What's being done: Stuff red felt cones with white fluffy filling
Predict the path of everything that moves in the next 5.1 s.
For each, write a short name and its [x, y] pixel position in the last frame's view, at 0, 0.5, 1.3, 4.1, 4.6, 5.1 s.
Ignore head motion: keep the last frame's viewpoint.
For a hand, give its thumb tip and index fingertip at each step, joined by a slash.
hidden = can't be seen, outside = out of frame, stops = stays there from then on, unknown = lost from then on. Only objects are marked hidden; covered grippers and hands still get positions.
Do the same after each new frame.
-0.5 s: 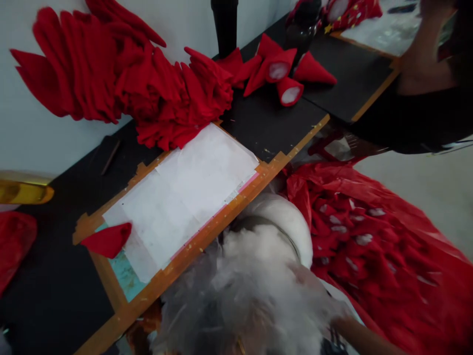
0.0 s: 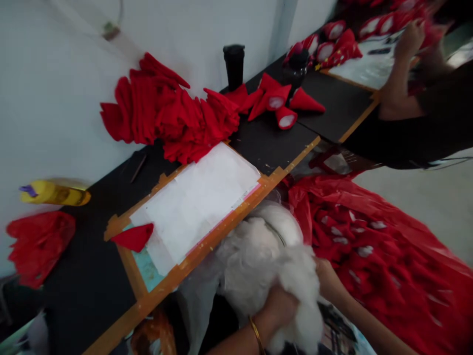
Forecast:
clear plastic bag of filling: [242, 268] [242, 268] [252, 274] hidden [203, 279] [203, 279]
large clump of white filling: [296, 291] [229, 183] [206, 159] [216, 155] stops
right hand: [299, 276]/[303, 283] [239, 186]/[239, 178] [264, 255]/[257, 242] unknown

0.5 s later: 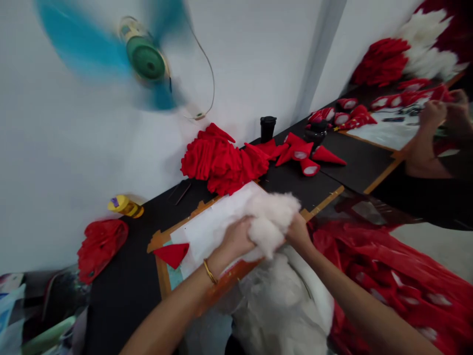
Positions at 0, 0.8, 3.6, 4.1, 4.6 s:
clear plastic bag of filling: [273, 306] [281, 310] hidden [248, 293] [248, 293]
large clump of white filling: [271, 217] [256, 197] [264, 195] stops
left hand: [259, 237]/[260, 227] [228, 209]/[229, 200] unknown
right hand: [274, 219]/[273, 213] [292, 293]/[284, 279] unknown

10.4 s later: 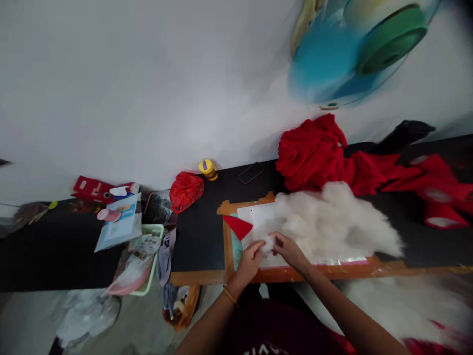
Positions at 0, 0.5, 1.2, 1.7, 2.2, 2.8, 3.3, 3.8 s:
small tuft of white filling: [268, 245] [259, 241] [253, 241] [257, 249] [255, 246] [257, 249] [259, 245] [257, 243]
left hand: [260, 254]/[264, 242] [252, 247]/[251, 248] [254, 239]/[253, 239] [255, 246]/[254, 250] [248, 243]/[245, 247] [255, 245]/[253, 244] [242, 230]/[242, 227] [246, 230]/[247, 226]
right hand: [273, 248]/[265, 240] [270, 240]/[268, 242] [254, 249]/[250, 235] [263, 245]/[264, 246] [268, 238]/[266, 235] [261, 249]/[256, 248] [264, 242]/[264, 243] [259, 240]/[261, 241]

